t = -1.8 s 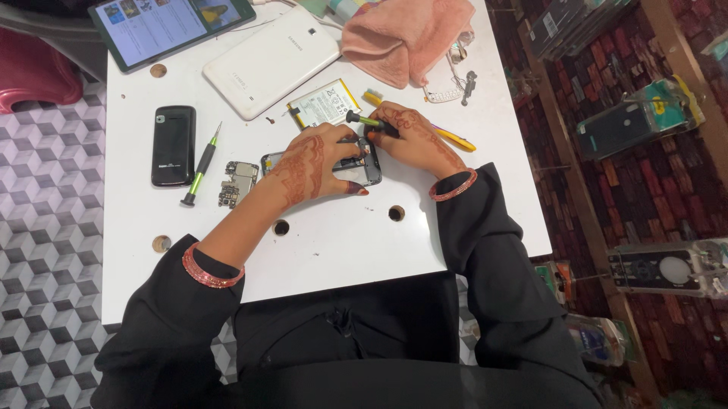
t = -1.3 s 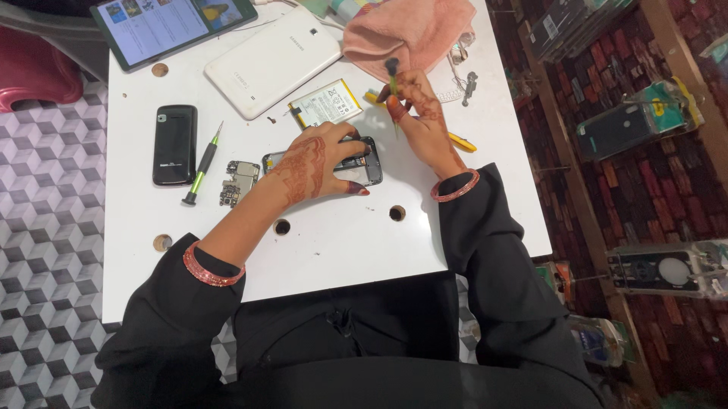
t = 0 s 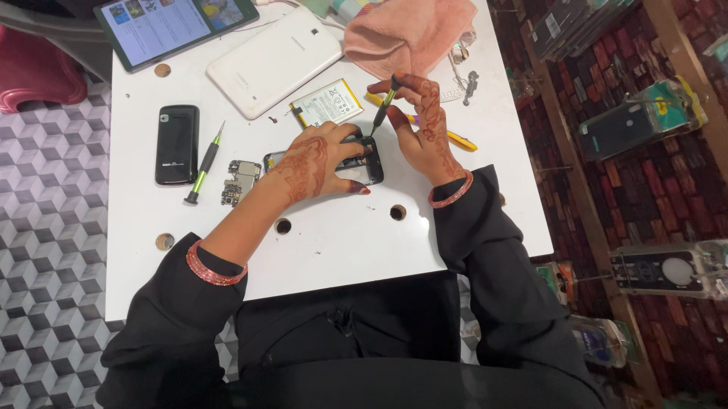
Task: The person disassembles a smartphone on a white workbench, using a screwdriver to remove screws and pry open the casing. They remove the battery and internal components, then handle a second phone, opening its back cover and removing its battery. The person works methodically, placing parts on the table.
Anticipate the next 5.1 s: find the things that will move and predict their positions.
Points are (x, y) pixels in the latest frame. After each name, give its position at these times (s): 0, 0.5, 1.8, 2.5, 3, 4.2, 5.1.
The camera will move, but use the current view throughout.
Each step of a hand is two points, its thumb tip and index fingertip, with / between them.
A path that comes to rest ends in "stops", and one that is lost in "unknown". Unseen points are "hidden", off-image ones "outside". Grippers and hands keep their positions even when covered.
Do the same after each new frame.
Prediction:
green and black screwdriver: (384, 105) (377, 116) (382, 110) (377, 113) (376, 115) (358, 129) (381, 118)
white and yellow phone battery: (326, 106) (326, 106) (326, 106) (326, 106) (326, 106) (324, 109) (314, 157)
left hand: (364, 197)/(365, 155) (364, 195)/(365, 156) (366, 195)/(365, 157) (365, 196)/(364, 159) (365, 195)/(363, 158) (323, 138)/(296, 88) (294, 132)/(300, 125)
right hand: (399, 117)/(399, 80) (381, 120)/(387, 95) (376, 117)/(398, 91) (369, 125)/(387, 95) (384, 114)/(388, 94) (354, 163)/(349, 133) (381, 126)/(380, 90)

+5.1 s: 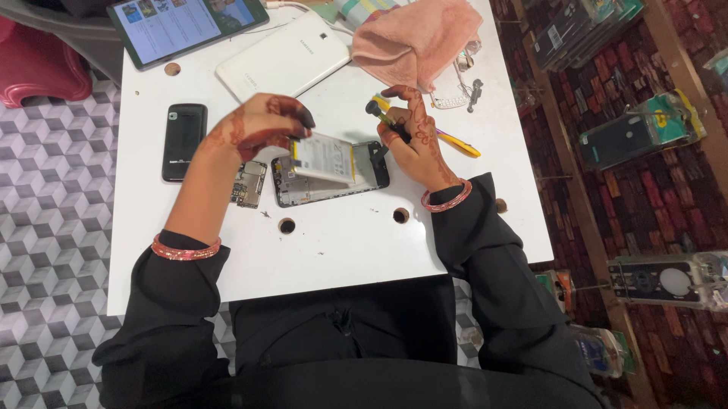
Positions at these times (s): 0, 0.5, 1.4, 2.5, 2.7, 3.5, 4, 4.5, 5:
green and black screwdriver: (390, 122) (376, 129) (376, 136) (375, 138) (376, 140) (322, 145) (319, 145) (321, 143) (317, 148)
white and yellow phone battery: (323, 158) (345, 172) stops
phone circuit board: (248, 185) (248, 185) (245, 193) (295, 179) stops
left hand: (303, 133)/(309, 126) (327, 164)/(321, 152) (257, 193)/(253, 152) (297, 164)/(285, 143) (299, 165)/(285, 144) (285, 167)/(278, 146) (284, 170)/(276, 147) (284, 169)/(274, 142) (281, 164)/(279, 143)
right hand: (389, 130)/(390, 94) (370, 136)/(371, 99) (358, 155)/(363, 103) (357, 156)/(359, 106) (356, 158)/(359, 108) (312, 160)/(307, 117) (313, 161)/(307, 126) (313, 164)/(308, 124) (309, 162)/(301, 131)

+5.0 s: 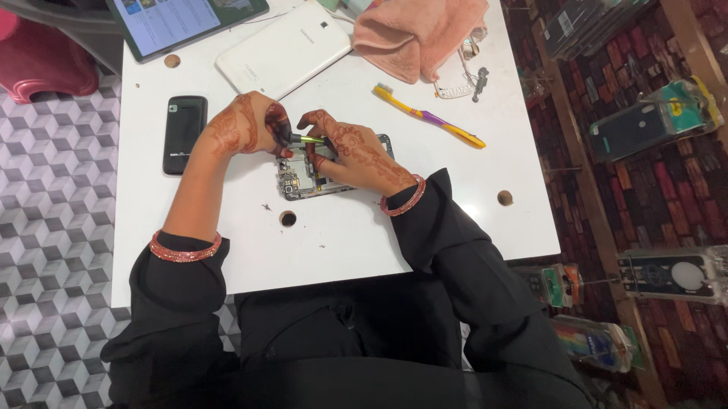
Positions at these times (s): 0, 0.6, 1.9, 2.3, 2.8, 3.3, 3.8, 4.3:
green and black screwdriver: (320, 141) (321, 139) (323, 125) (324, 126) (324, 126) (323, 128) (326, 127) (339, 128)
left hand: (284, 157)/(282, 136) (295, 161)/(285, 135) (299, 164)/(285, 143) (300, 165)/(286, 137) (300, 165)/(283, 144) (297, 166)/(284, 141) (302, 175)/(286, 146) (302, 176)/(289, 141)
right hand: (312, 155)/(304, 124) (305, 162)/(305, 124) (315, 161)/(311, 118) (313, 162)/(311, 116) (313, 164)/(310, 114) (315, 164)/(311, 117) (321, 173)/(309, 117) (339, 171)/(319, 116)

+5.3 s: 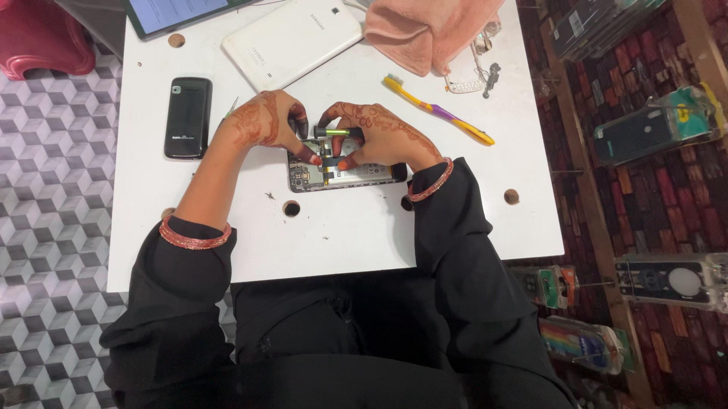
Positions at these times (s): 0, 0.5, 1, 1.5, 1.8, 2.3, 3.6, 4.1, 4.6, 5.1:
left hand: (311, 168)/(297, 129) (311, 170)/(296, 127) (313, 167)/(298, 132) (312, 166)/(297, 128) (311, 166)/(295, 135) (312, 163)/(295, 141) (308, 163)/(292, 142) (308, 163)/(294, 140) (220, 86)/(205, 72) (241, 69)/(215, 58)
right hand: (346, 172)/(321, 128) (345, 173)/(320, 128) (342, 172)/(320, 131) (322, 169)/(318, 126) (327, 170)/(320, 109) (326, 171)/(318, 114) (323, 166)/(316, 113) (322, 168)/(315, 113) (324, 170)/(328, 123) (325, 170)/(333, 135)

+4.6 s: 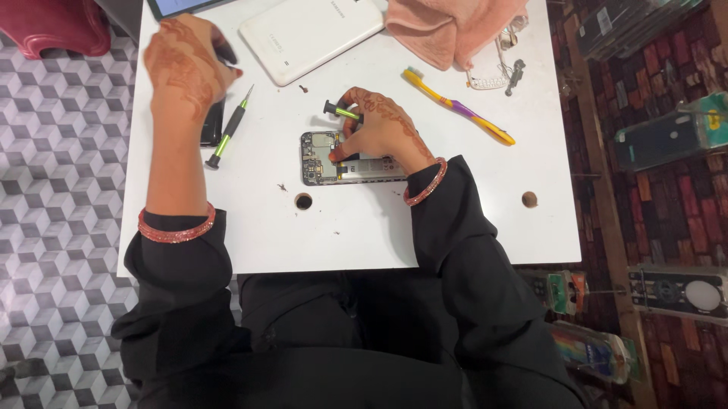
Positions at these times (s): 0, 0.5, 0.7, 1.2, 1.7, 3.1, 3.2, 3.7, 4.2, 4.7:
green and black screwdriver: (355, 116) (354, 122) (359, 122) (294, 176) (348, 119) (369, 93) (368, 92) (369, 96) (383, 81) (403, 77)
green and black screwdriver: (231, 127) (231, 127) (231, 127) (231, 127) (231, 127) (171, 80) (153, 78) (227, 57) (231, 62) (190, 93)
opened smartphone chassis: (357, 157) (358, 158) (356, 158) (345, 157) (380, 129) (425, 92) stops
black mobile phone: (212, 123) (212, 123) (212, 123) (212, 123) (207, 109) (245, 116) (223, 111) (239, 138) (269, 152) (261, 150)
left hand: (236, 71)/(221, 57) (258, 55)/(233, 43) (246, 45)/(222, 45) (232, 60)/(204, 61) (219, 84)/(173, 61) (254, 62)/(201, 25) (222, 68)/(176, 51) (261, 97)/(253, 79) (277, 92)/(267, 82) (279, 87)/(284, 79)
right hand: (336, 161)/(342, 113) (337, 161)/(347, 126) (333, 160)/(346, 123) (257, 195)/(273, 148) (326, 141)/(322, 102) (348, 84)/(364, 82) (347, 86)/(364, 83) (347, 89)/(364, 77) (377, 75)/(377, 68) (391, 77)/(404, 49)

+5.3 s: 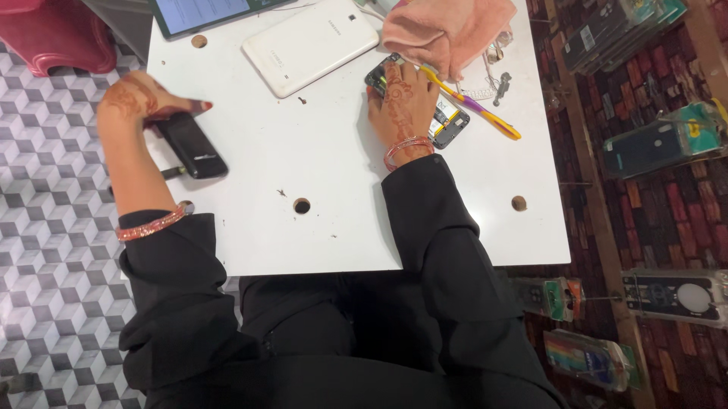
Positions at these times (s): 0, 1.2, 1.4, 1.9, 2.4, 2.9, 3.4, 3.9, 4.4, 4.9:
green and black screwdriver: (387, 83) (374, 181) (374, 181) (374, 181) (374, 181) (393, 109) (421, 85) (422, 85) (432, 97) (437, 97)
green and black screwdriver: (168, 174) (248, 80) (247, 82) (234, 107) stops
black mobile phone: (190, 142) (166, 99) (178, 102) (167, 105) (171, 103) (215, 125) (306, 142) (319, 149) (333, 131) (333, 105)
left hand: (208, 110)/(174, 115) (161, 28)/(177, 51) (184, 36)/(191, 56) (168, 29)/(181, 49) (172, 33)/(185, 48) (238, 79)/(246, 71) (313, 101)/(314, 102) (309, 133)/(323, 113) (318, 116)/(325, 91) (314, 97)/(318, 65)
right hand: (371, 90)/(387, 66) (279, 119)/(269, 110) (281, 117)/(273, 109) (280, 113)/(271, 110) (289, 92)/(287, 85) (392, 112)/(391, 105) (416, 82)/(417, 68) (408, 83)/(418, 65) (363, 94)/(369, 72) (339, 123)/(335, 83)

